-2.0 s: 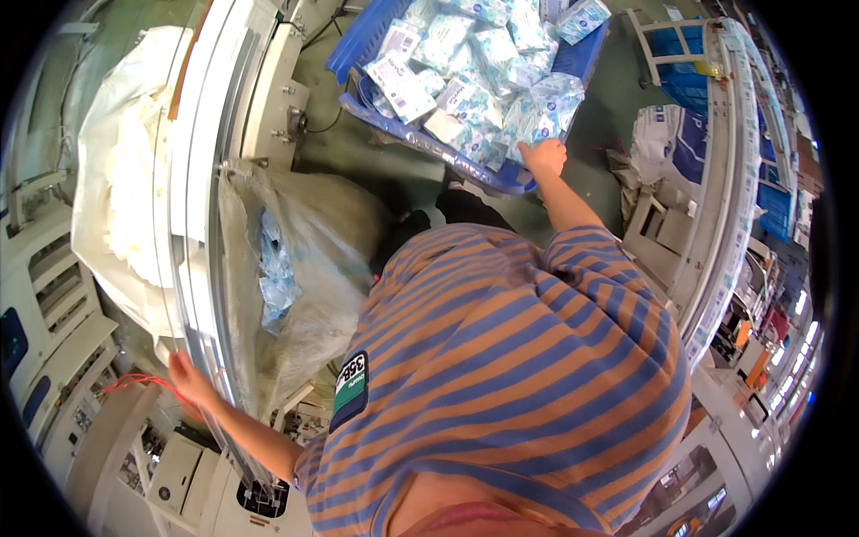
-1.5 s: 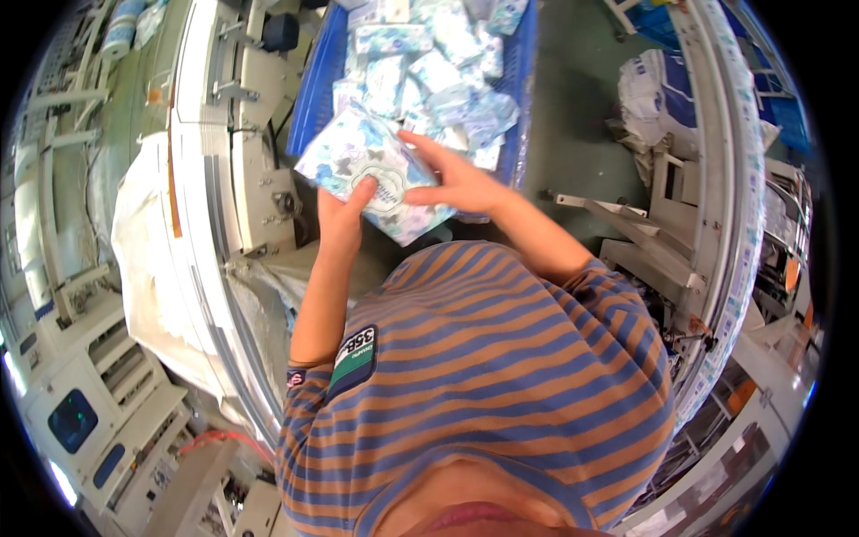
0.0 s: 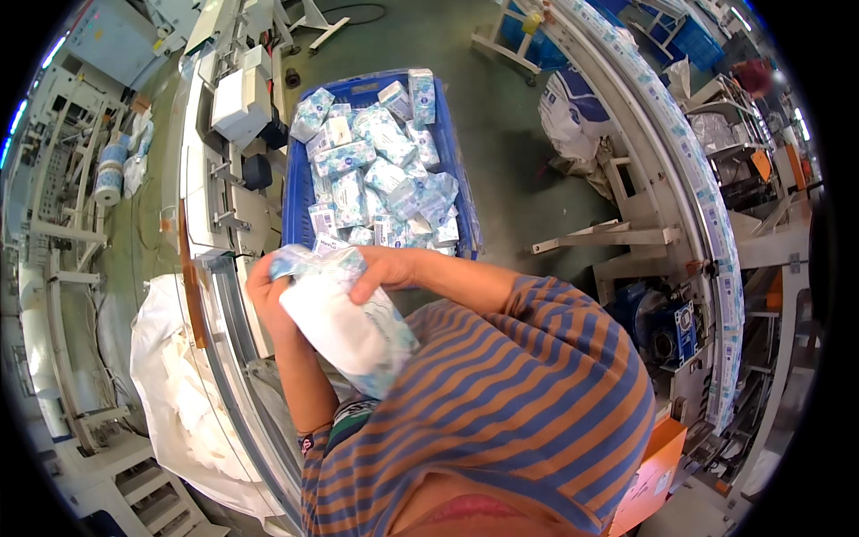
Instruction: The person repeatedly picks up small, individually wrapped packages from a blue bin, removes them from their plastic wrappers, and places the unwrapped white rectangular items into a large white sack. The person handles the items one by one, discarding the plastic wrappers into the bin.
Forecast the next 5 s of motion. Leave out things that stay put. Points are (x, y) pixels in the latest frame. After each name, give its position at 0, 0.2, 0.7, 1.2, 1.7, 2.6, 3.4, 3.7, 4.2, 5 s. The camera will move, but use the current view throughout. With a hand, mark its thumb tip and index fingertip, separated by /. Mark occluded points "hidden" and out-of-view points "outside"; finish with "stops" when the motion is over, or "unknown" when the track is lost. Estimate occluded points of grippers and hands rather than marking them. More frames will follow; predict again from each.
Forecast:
blue floral tissue pack wrapper: (356, 320) (364, 308) (391, 196) (374, 227) stops
white tissue stack: (336, 320) (335, 305) (300, 259) (311, 269) (355, 194) (418, 178) (399, 183) (350, 214) (319, 276) (308, 290)
folded white tissue bundle: hidden hidden hidden hidden hidden (225, 94) (177, 103) (227, 169) (285, 283) hidden
left hand: (292, 265)/(293, 249) (320, 264)/(315, 240) (284, 284)/(258, 271) (259, 253)/(283, 235) (336, 237)/(316, 223) (231, 105)/(224, 111) (152, 112)/(153, 115) (183, 184)/(194, 173) (240, 282)/(251, 284) (268, 288)/(274, 290)
right hand: (357, 301)/(314, 281) (353, 273)/(321, 253) (409, 158)/(406, 177) (298, 246)/(290, 239) (366, 179)/(358, 169) (424, 169)/(427, 161) (405, 170)/(406, 163) (358, 199)/(354, 198) (304, 257)/(299, 258) (305, 272)/(314, 243)

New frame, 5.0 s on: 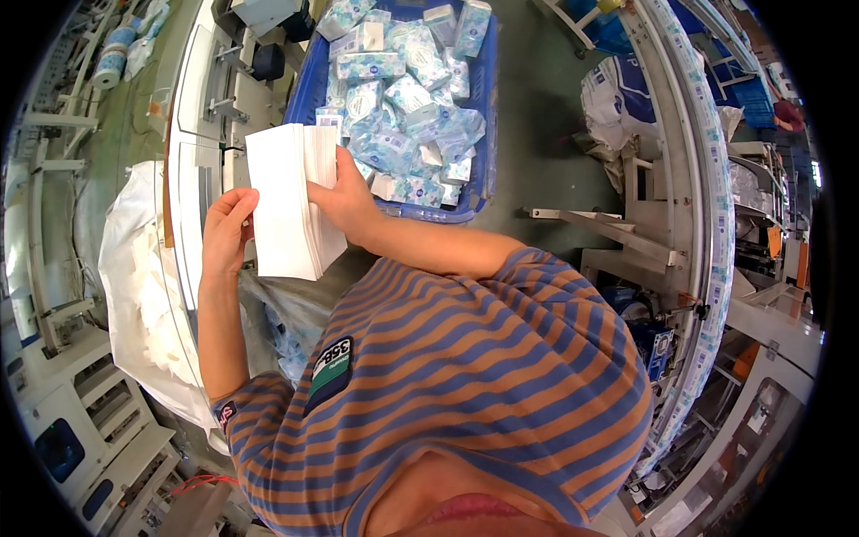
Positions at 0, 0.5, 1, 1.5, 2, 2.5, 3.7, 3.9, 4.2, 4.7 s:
white tissue stack: (298, 201) (303, 206) (219, 236) (187, 318) (211, 318) hidden hidden hidden hidden hidden
blue floral tissue pack wrapper: (408, 94) (408, 94) (408, 94) (408, 94) (408, 94) (406, 111) (392, 185) (386, 181) (373, 171) (377, 179)
left hand: (253, 192)/(259, 194) (271, 206)/(271, 174) (237, 256)/(223, 241) (182, 355)/(185, 343) (204, 347)/(216, 345) (257, 291)/(240, 282) (354, 142)/(348, 108) (344, 144)/(340, 124) (334, 147)/(327, 145) (357, 147)/(351, 135)
right hand: (299, 180)/(316, 149) (309, 182)/(315, 150) (251, 202)/(237, 191) (175, 292)/(154, 231) (366, 191)/(371, 176) (410, 116)/(417, 95) (377, 153)/(392, 108) (367, 159)/(402, 107) (366, 158)/(397, 106) (382, 154)/(398, 110)

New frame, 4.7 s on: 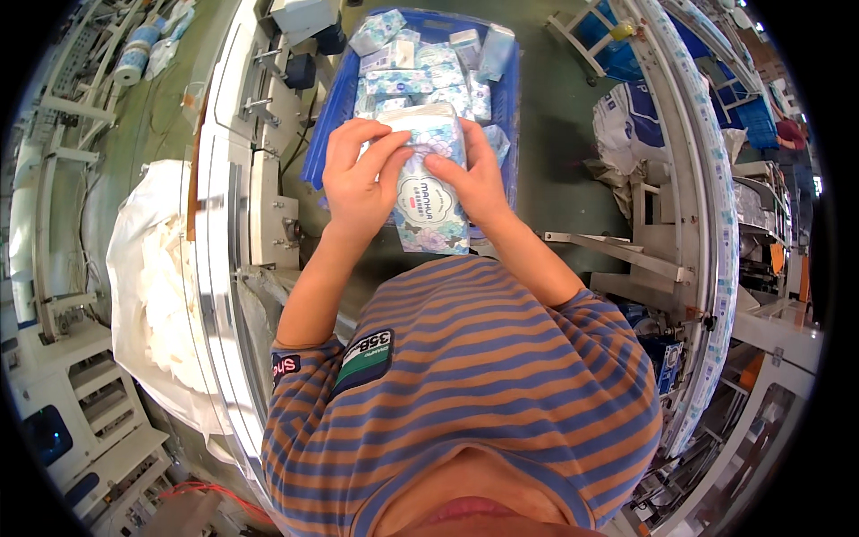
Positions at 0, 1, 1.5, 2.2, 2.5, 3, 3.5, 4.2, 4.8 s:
blue floral tissue pack wrapper: (411, 160) (411, 160) (411, 160) (411, 160) (418, 167) (383, 194) (311, 338) hidden hidden
blue floral tissue pack wrapper: (427, 181) (402, 253) (391, 139) (477, 168) (460, 158) (380, 172) (305, 331) hidden hidden
white tissue stack: hidden (369, 234) (335, 187) hidden hidden hidden hidden hidden hidden
blue floral tissue pack wrapper: hidden hidden hidden (450, 125) (450, 125) (450, 125) (454, 123) (330, 226) (367, 232)
left hand: (407, 152)/(405, 139) (355, 185)/(361, 162) (360, 210)/(305, 186) (351, 206)/(313, 179) (446, 181)/(406, 149) (384, 207)/(375, 201) (335, 345)/(327, 346) (279, 319)/(258, 304) (339, 220)/(320, 202)
right hand: (429, 160)/(442, 122) (414, 223)/(379, 175) (429, 130)/(412, 136) (470, 165)/(477, 162) (465, 154)/(469, 149) (437, 142)/(432, 144) (440, 114)/(450, 120) (349, 256)/(329, 187) (361, 221)/(363, 173)

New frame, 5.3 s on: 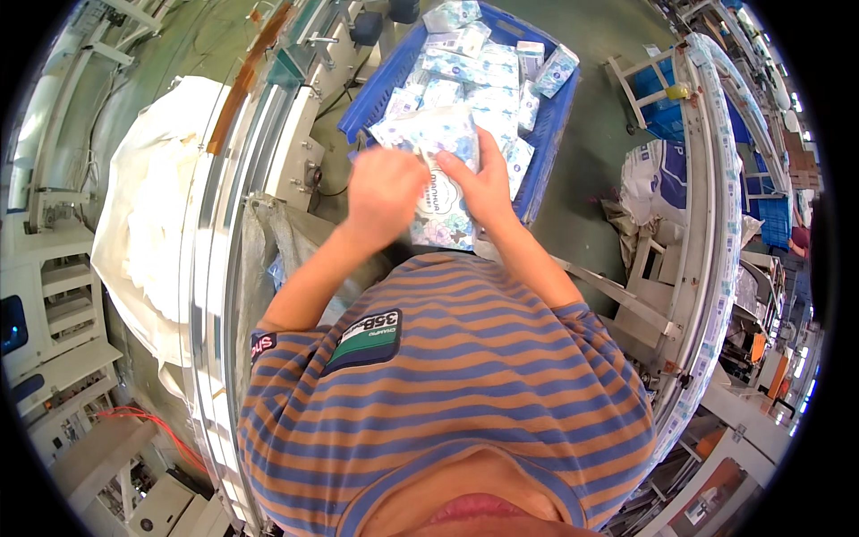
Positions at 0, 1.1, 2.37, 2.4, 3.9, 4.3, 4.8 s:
blue floral tissue pack wrapper: (436, 175) (421, 165) hidden hidden (481, 154) stops
white tissue stack: hidden (394, 128) (424, 117) (429, 117) (401, 120) (323, 144) (191, 292)
loose white tissue sheets: hidden hidden hidden hidden (113, 150) (199, 176) (239, 160)
left hand: (421, 180)/(423, 178) (392, 137)/(416, 100) (442, 166)/(471, 121) (441, 176)/(472, 127) (101, 196)/(92, 219) (288, 203)/(291, 175) (195, 335)/(186, 322)
right hand: (441, 160)/(457, 130) (455, 126)/(439, 102) (481, 86)/(436, 99) (477, 91)/(440, 96) (440, 111)/(405, 105) (324, 157)/(312, 128) (262, 127)/(265, 116)

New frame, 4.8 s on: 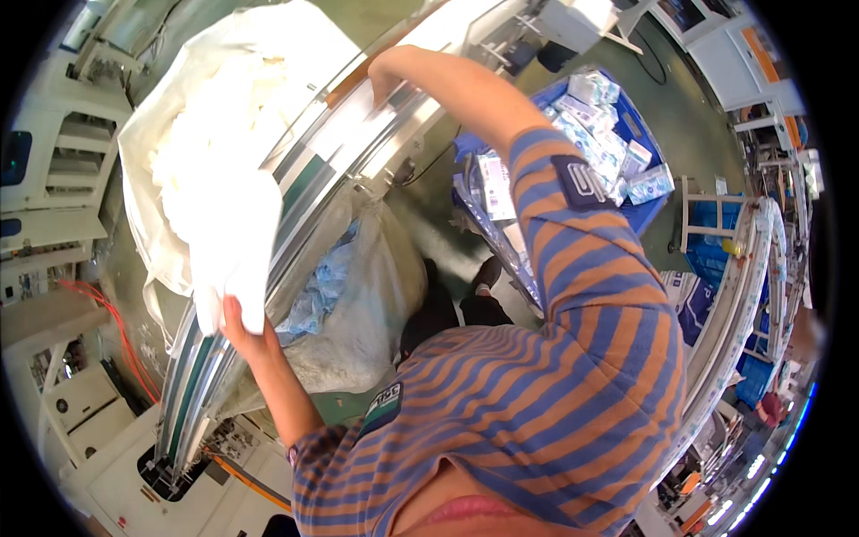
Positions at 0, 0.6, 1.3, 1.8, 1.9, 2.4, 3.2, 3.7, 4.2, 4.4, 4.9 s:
white tissue stack: (239, 248) (265, 253) (371, 112) hidden hidden hidden hidden hidden hidden hidden hidden
loose white tissue sheets: (346, 124) (368, 114) (155, 144) hidden hidden hidden hidden hidden hidden hidden hidden
blue floral tissue pack wrapper: hidden hidden hidden (554, 214) (547, 215) (550, 237) (533, 219) (562, 211) (525, 177) (508, 228) (548, 225)
white tissue stack: hidden hidden hidden hidden hidden hidden hidden hidden hidden (575, 238) (614, 209)
left hand: (225, 298)/(215, 275) (243, 271)/(252, 267) (152, 157)/(142, 148) (438, 187)/(460, 147) (472, 203)/(490, 169) (541, 221)/(549, 181) (592, 219)/(610, 205) (550, 276)/(553, 270) (595, 163)/(615, 152) (584, 187)/(591, 185) (604, 244)/(608, 201)
right hand: (385, 100)/(391, 89) (403, 102)/(401, 100) (416, 241)/(404, 214) (587, 225)/(598, 234) (577, 229)/(585, 242) (593, 240)/(607, 239) (602, 227)/(613, 190) (620, 235)/(647, 216) (615, 240)/(642, 198) (616, 305)/(619, 231) (650, 232)/(632, 230)

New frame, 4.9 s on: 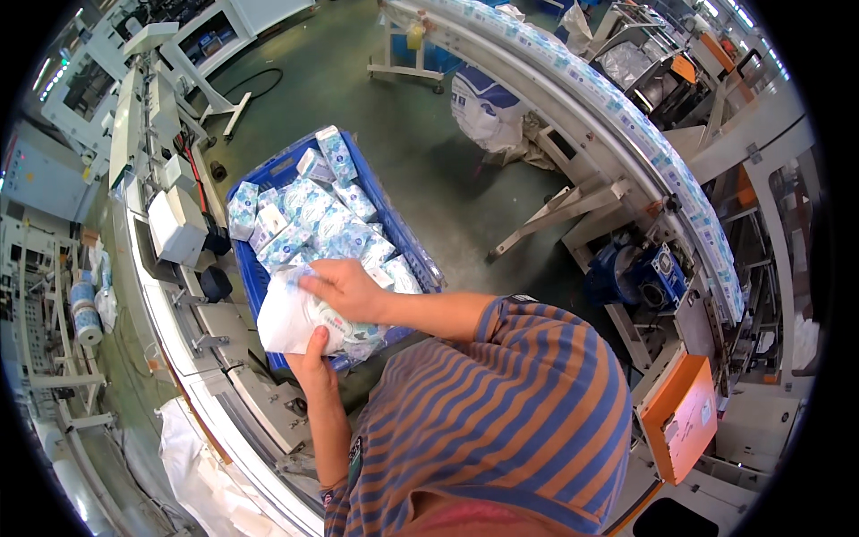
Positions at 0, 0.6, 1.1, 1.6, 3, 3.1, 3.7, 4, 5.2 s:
blue floral tissue pack wrapper: (342, 315) (337, 249) (349, 249) (349, 249) (349, 249) (349, 249) (349, 249) (349, 249) hidden
white tissue stack: (286, 320) (275, 378) (299, 333) (308, 377) (250, 418) (229, 444) (226, 465) hidden hidden
torn white tissue sheet: hidden (197, 336) (252, 278) (202, 380) hidden hidden hidden hidden hidden
blue floral tissue pack: hidden hidden hidden hidden (371, 260) (371, 260) (371, 260) (392, 281) (292, 306)
left hand: (319, 329)/(292, 303) (270, 385)/(240, 395) (298, 354)/(270, 335) (238, 402)/(233, 395) (273, 440)/(261, 435) (243, 476)/(237, 467) (238, 481)/(234, 480) (345, 392)/(328, 385) (306, 341)/(271, 333)
right hand: (304, 283)/(312, 288) (326, 257)/(344, 240) (284, 304)/(287, 271) (289, 329)/(277, 343) (230, 413)/(220, 371) (227, 426)/(215, 377) (377, 292)/(383, 273) (394, 302)/(382, 282) (336, 251)/(323, 258)

